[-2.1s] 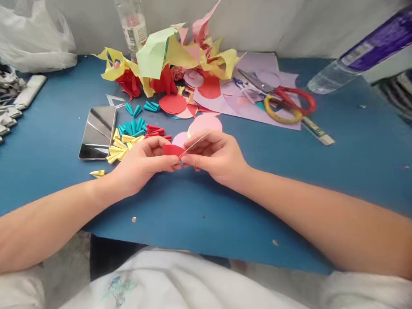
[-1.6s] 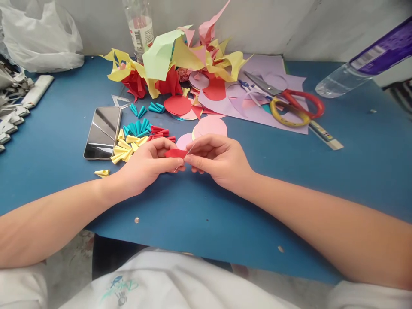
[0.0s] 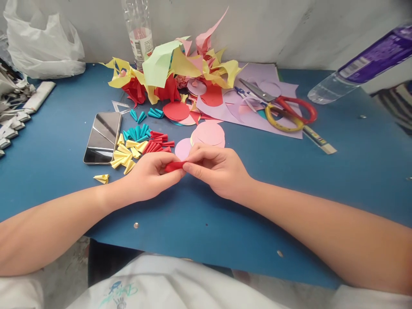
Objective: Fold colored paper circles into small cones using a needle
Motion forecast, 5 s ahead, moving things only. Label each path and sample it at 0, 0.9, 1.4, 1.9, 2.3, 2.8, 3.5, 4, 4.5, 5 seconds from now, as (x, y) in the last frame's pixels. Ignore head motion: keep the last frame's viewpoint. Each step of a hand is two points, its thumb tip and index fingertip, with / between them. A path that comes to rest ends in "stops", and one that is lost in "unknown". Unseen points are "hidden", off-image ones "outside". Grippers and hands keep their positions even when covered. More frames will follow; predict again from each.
left hand: (196, 176)/(177, 178) (192, 173)/(176, 176) (201, 177)/(183, 175) (185, 169)/(177, 178) (184, 170)/(183, 181) (181, 165)/(181, 175) (180, 167)/(170, 178) (180, 168)/(176, 180) (180, 169)/(168, 179) (179, 167)/(171, 178)

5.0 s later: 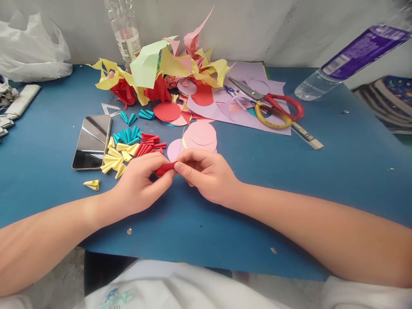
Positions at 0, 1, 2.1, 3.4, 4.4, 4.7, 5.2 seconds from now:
red paper piece: (165, 168) (167, 171) (167, 174) (167, 174) (166, 173) (166, 176) (167, 177)
left hand: (172, 170)/(163, 181) (172, 172)/(171, 183) stops
right hand: (161, 176)/(175, 169) (165, 185)/(178, 174) (165, 187)/(175, 178) (167, 191)/(178, 176) (166, 187)/(178, 176) (167, 192)/(178, 177) (168, 190)/(180, 177)

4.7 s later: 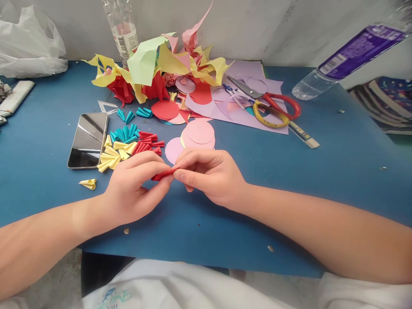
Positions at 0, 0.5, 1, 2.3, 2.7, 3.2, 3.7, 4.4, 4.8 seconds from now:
long thin needle: hidden hidden (183, 155) (187, 155) (185, 158) (183, 162) (181, 165) hidden hidden
left hand: (167, 172)/(172, 181) (167, 173)/(170, 181) (165, 169)/(171, 181) (171, 174)/(169, 185) (168, 174)/(164, 185) (168, 177)/(168, 188) (165, 176)/(164, 187) (165, 181)/(168, 190) (167, 178)/(166, 187)
right hand: (164, 191)/(175, 175) (166, 189)/(177, 175) (168, 182)/(175, 172) (163, 193)/(180, 174) (164, 186)/(175, 176) (164, 192)/(174, 180) (166, 187)/(166, 174) (162, 193)/(171, 188) (163, 188)/(175, 182)

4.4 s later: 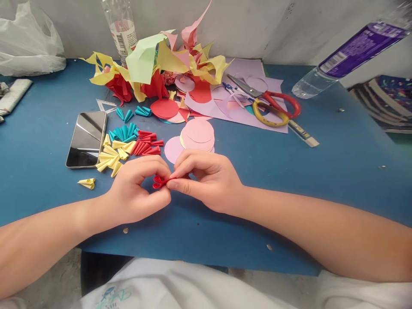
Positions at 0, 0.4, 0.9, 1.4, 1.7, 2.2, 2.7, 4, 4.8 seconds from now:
red paper piece: (160, 181) (163, 174) (163, 174) (164, 172) (164, 173) (167, 175) (167, 176) (167, 178) (167, 179)
left hand: (164, 181)/(167, 190) (166, 177)/(165, 186) (166, 177)/(166, 188) (166, 176)/(165, 185) (166, 176)/(165, 186) (168, 180)/(165, 190) (169, 180)/(162, 190) stops
right hand: (160, 192)/(170, 188) (162, 188)/(174, 181) (164, 183)/(170, 182) (163, 187)/(177, 181) (164, 185)/(173, 182) (168, 190)/(174, 183) (168, 189)/(174, 183) (158, 185)/(175, 182) (156, 188)/(176, 182)

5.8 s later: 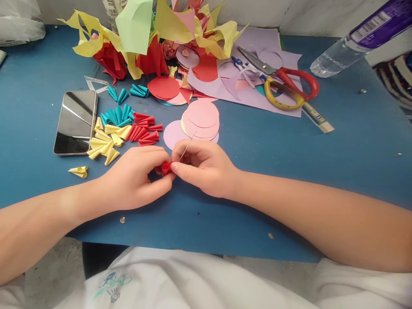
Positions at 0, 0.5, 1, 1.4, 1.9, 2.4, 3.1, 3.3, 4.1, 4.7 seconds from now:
red paper piece: (165, 167) (165, 168) (165, 168) (165, 169) (165, 169) (165, 170) (166, 170) (165, 170) (166, 159) (167, 157)
long thin needle: (185, 149) (185, 149) (183, 154) (183, 155) (183, 156) (182, 157) (184, 158) (184, 158) (186, 148) (188, 148)
right hand: (154, 178)/(175, 170) (157, 175)/(174, 170) (150, 179)/(176, 172) (151, 180)/(175, 171) (151, 180)/(176, 172) (162, 176)/(177, 172) (164, 176)/(178, 173) (163, 178)/(177, 173) (159, 170)/(170, 162) (164, 168)/(169, 159)

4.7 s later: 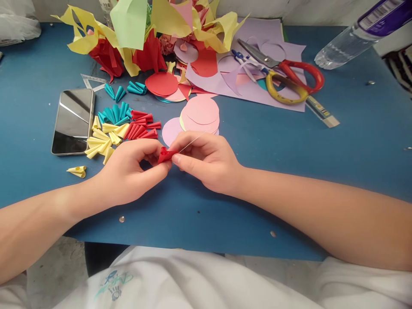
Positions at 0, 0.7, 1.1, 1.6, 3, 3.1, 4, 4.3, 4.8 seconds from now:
red paper piece: (165, 155) (163, 155) (162, 158) (162, 164) (161, 170) stops
long thin needle: (187, 146) (183, 145) (180, 149) (181, 154) (187, 161) stops
left hand: (168, 164)/(156, 171) (168, 164)/(153, 171) (166, 168)/(153, 172) (165, 166)/(155, 177) (165, 173)/(157, 182) stops
right hand: (162, 167)/(167, 158) (155, 167)/(163, 157) (163, 161)/(166, 161) (154, 168)/(169, 167) (153, 179)/(178, 173) (153, 177)/(179, 173) (152, 182)/(180, 173) stops

